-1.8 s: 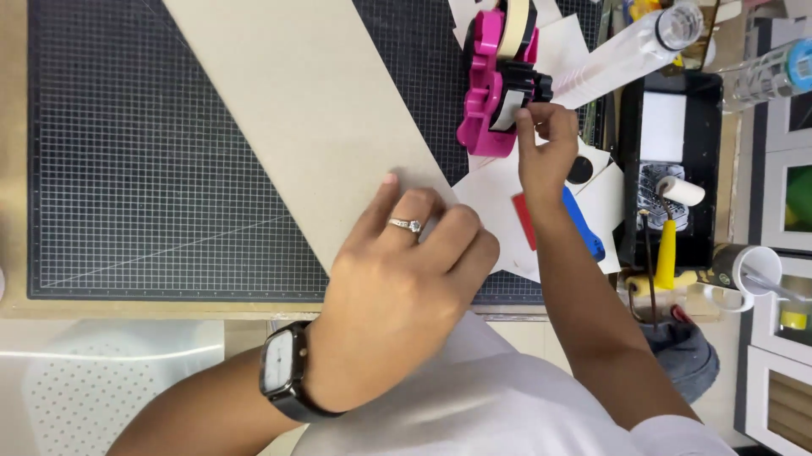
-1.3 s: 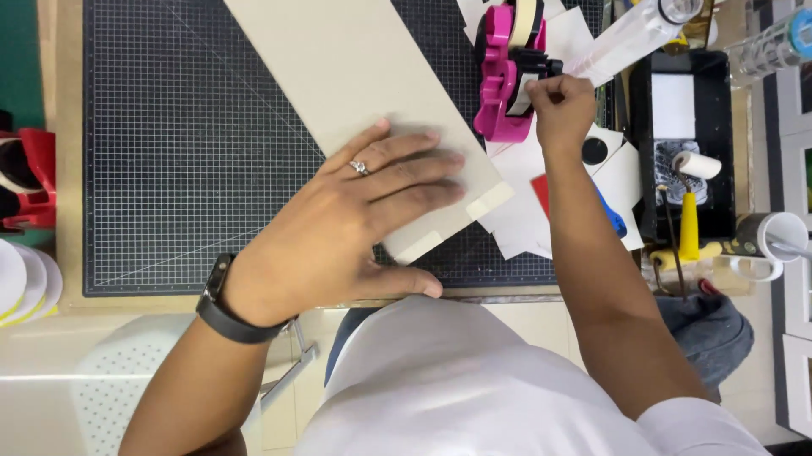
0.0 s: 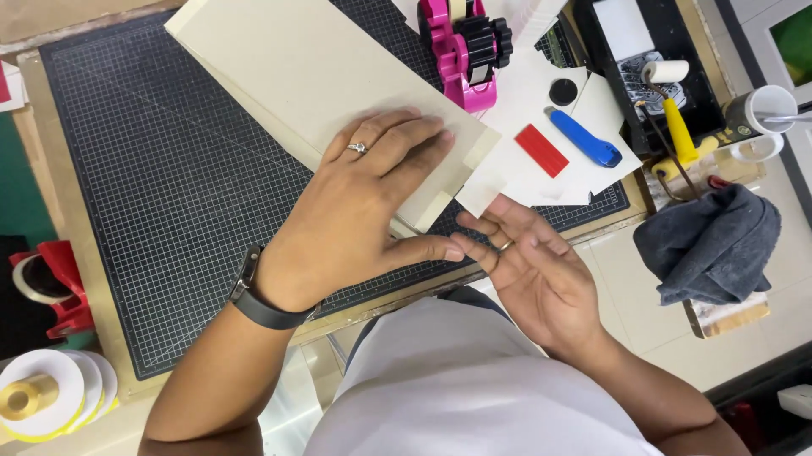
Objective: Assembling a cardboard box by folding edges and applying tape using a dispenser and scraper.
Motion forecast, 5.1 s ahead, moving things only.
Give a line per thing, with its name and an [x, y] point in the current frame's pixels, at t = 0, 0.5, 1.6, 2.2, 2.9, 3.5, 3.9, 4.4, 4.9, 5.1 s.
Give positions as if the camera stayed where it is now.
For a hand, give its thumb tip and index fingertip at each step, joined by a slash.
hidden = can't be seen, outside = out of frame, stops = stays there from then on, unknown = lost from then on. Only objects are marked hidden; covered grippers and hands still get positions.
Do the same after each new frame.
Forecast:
beige cardboard box: [324, 101] [322, 101] [327, 98] [329, 103] [344, 115] [357, 124] [353, 129] [343, 138] [339, 125] [339, 123]
strip of masking tape: [480, 193] [464, 187] [465, 190] hidden hidden hidden hidden hidden hidden hidden
red plastic scraper: [542, 149] [542, 149] [542, 149] [542, 149] [537, 149] [560, 124] [483, 180] [417, 246] [505, 132] [492, 127]
left hand: [464, 252]/[450, 138] [436, 178]/[448, 146] [454, 189]/[449, 146] [464, 182]/[442, 162] [448, 180]/[451, 154] [456, 206]/[451, 153] [453, 223]/[410, 148] [455, 244]/[400, 148] [439, 219]/[397, 147] [441, 221]/[397, 147]
right hand: [525, 240]/[494, 202] [513, 235]/[475, 196] [493, 213]/[480, 210] [471, 193]/[467, 213] [553, 154]/[559, 149] [557, 129]/[565, 115] [484, 186]/[476, 134] [424, 252]/[401, 212] [511, 135]/[508, 81] [515, 130]/[486, 90]

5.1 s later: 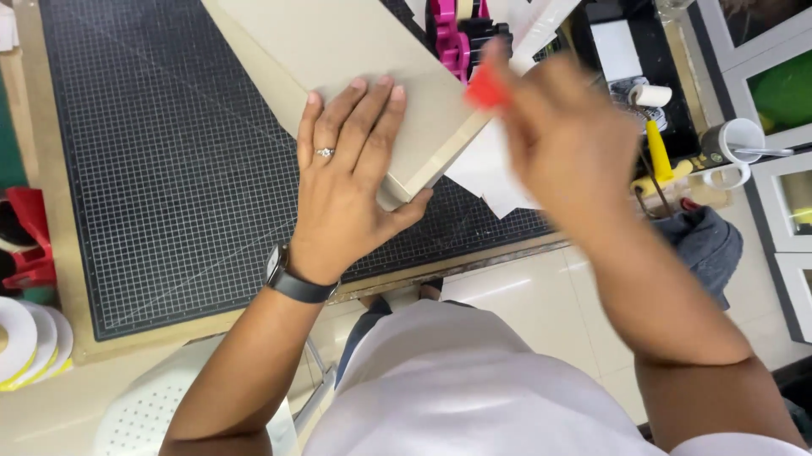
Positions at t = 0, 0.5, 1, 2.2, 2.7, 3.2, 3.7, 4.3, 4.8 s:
beige cardboard box: [345, 66] [351, 67] [356, 68] [268, 171] [290, 133] [301, 131] stops
red plastic scraper: [490, 89] [491, 92] [510, 73] [417, 188] [418, 149] [409, 170] [420, 123] [440, 119] [390, 190]
left hand: [432, 182]/[399, 95] [433, 178]/[403, 89] [435, 175]/[403, 86] [316, 297]/[307, 257] [390, 199]/[380, 179] [393, 198]/[392, 179] [392, 197]/[394, 195] [390, 195]/[389, 183] [381, 204]/[388, 198]
right hand: [511, 97]/[488, 50] [504, 92]/[484, 55] [519, 73]/[507, 39] [409, 160]/[400, 175] [404, 173]/[397, 106] [404, 186]/[391, 137] [428, 136]/[408, 88] [433, 132]/[426, 80] [386, 209]/[368, 161]

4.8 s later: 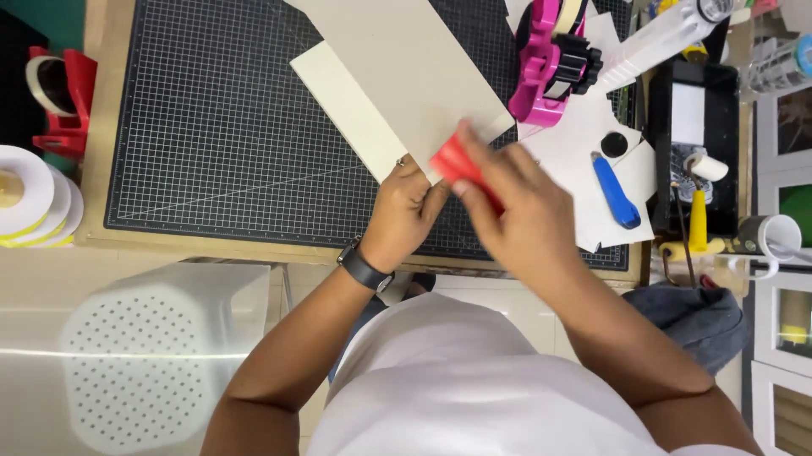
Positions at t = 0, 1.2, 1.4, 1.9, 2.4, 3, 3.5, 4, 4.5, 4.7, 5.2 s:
beige cardboard box: [396, 76] [372, 56] [371, 52] [406, 33] [409, 81] [520, 47] [532, 67] [532, 59] [516, 48] [518, 39] [512, 34]
red plastic scraper: [462, 167] hidden hidden hidden [562, 202] stops
long brown glue brush: [685, 241] [685, 241] [685, 241] hidden hidden [698, 217] [800, 192] [773, 183] outside outside outside
left hand: [448, 178]/[457, 175] [355, 126]/[349, 109] [339, 98]/[308, 94] [291, 28]/[282, 29] [372, 72]/outside [469, 141]/outside [505, 147]/outside [517, 141]/outside [516, 154]/outside [542, 138]/outside [535, 136]/outside
right hand: [462, 181]/[466, 127] [325, 93]/outside [353, 88]/outside [472, 163]/[584, 19] [472, 179]/[497, 151] [674, 251]/[721, 245] [784, 188]/[787, 193] [744, 176]/[735, 180] outside outside outside

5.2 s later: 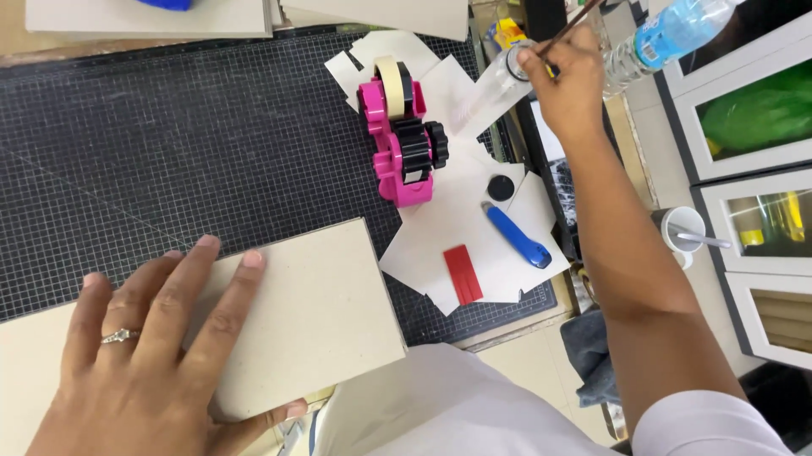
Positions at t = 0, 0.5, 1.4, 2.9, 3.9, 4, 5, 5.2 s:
beige cardboard box: [222, 336] [218, 349] [176, 359] [192, 350] [214, 349] [217, 348] [208, 357] [207, 360]
long brown glue brush: [567, 28] [642, 22] [602, 69] [562, 251] [585, 298] [578, 296] [579, 347] [589, 369]
left hand: [307, 411]/[246, 258] [299, 418]/[247, 272] [251, 415]/[251, 299] [238, 263]/[141, 304] [250, 257]/[157, 280] [250, 255]/[156, 286] [247, 256]/[141, 300] [250, 259]/[140, 298]
right hand: [522, 52]/[528, 50] [655, 3]/[628, 17] [611, 51]/[586, 59] [504, 224]/[481, 218] [537, 265]/[510, 258] [505, 255]/[480, 241] [526, 318]/[506, 309] [562, 358]/[531, 349]

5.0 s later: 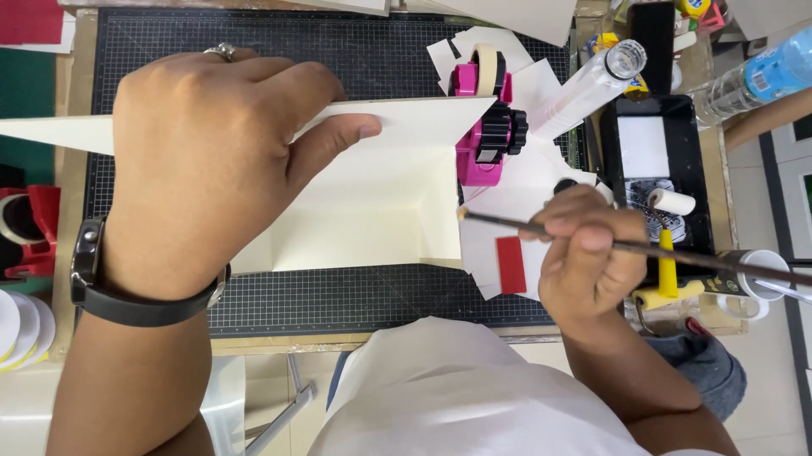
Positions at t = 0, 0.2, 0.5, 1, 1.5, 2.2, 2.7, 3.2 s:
beige cardboard box: [324, 190] [321, 194] [325, 192] [327, 195] [324, 200] [333, 206] [336, 199] hidden
long brown glue brush: [641, 248] [644, 281] [636, 238] [645, 281] [648, 327] [767, 262] [650, 268] [646, 307]
left hand: [376, 113]/[292, 128] [376, 117]/[290, 129] [376, 113]/[287, 131] [381, 115]/[291, 130] [384, 112]/[283, 137] [376, 132]/[318, 106] [364, 119]/[340, 87] unknown
right hand: [591, 233]/[572, 228] [618, 276]/[587, 272] [578, 212]/[557, 202] [601, 262]/[578, 252] [601, 302]/[582, 290] [747, 241]/[724, 234] [660, 284]/[687, 266] [538, 173]/[528, 92]

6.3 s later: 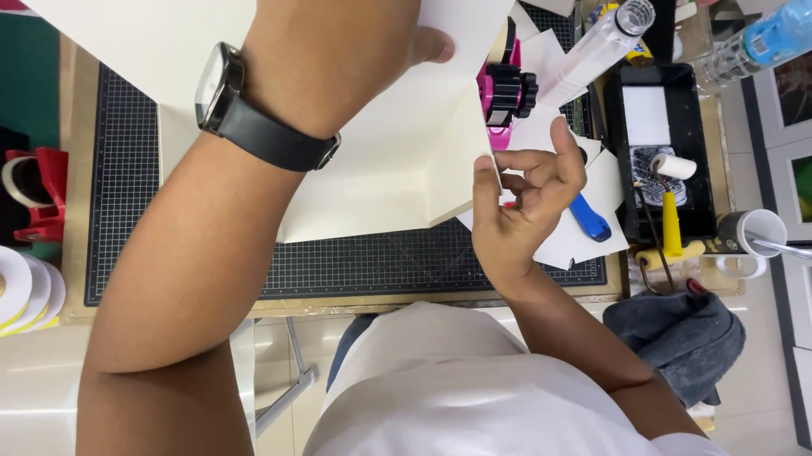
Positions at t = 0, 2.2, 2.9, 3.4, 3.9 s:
beige cardboard box: [343, 139] [358, 129] [366, 128] [370, 127] [376, 131]
dark grey cloth: [685, 339] [685, 339] [676, 333] [678, 335] [657, 329]
right hand: [486, 162]/[560, 130] [596, 233]/[493, 192] [673, 347]/[677, 348] [666, 333]/[677, 359] [713, 258]/[725, 267]

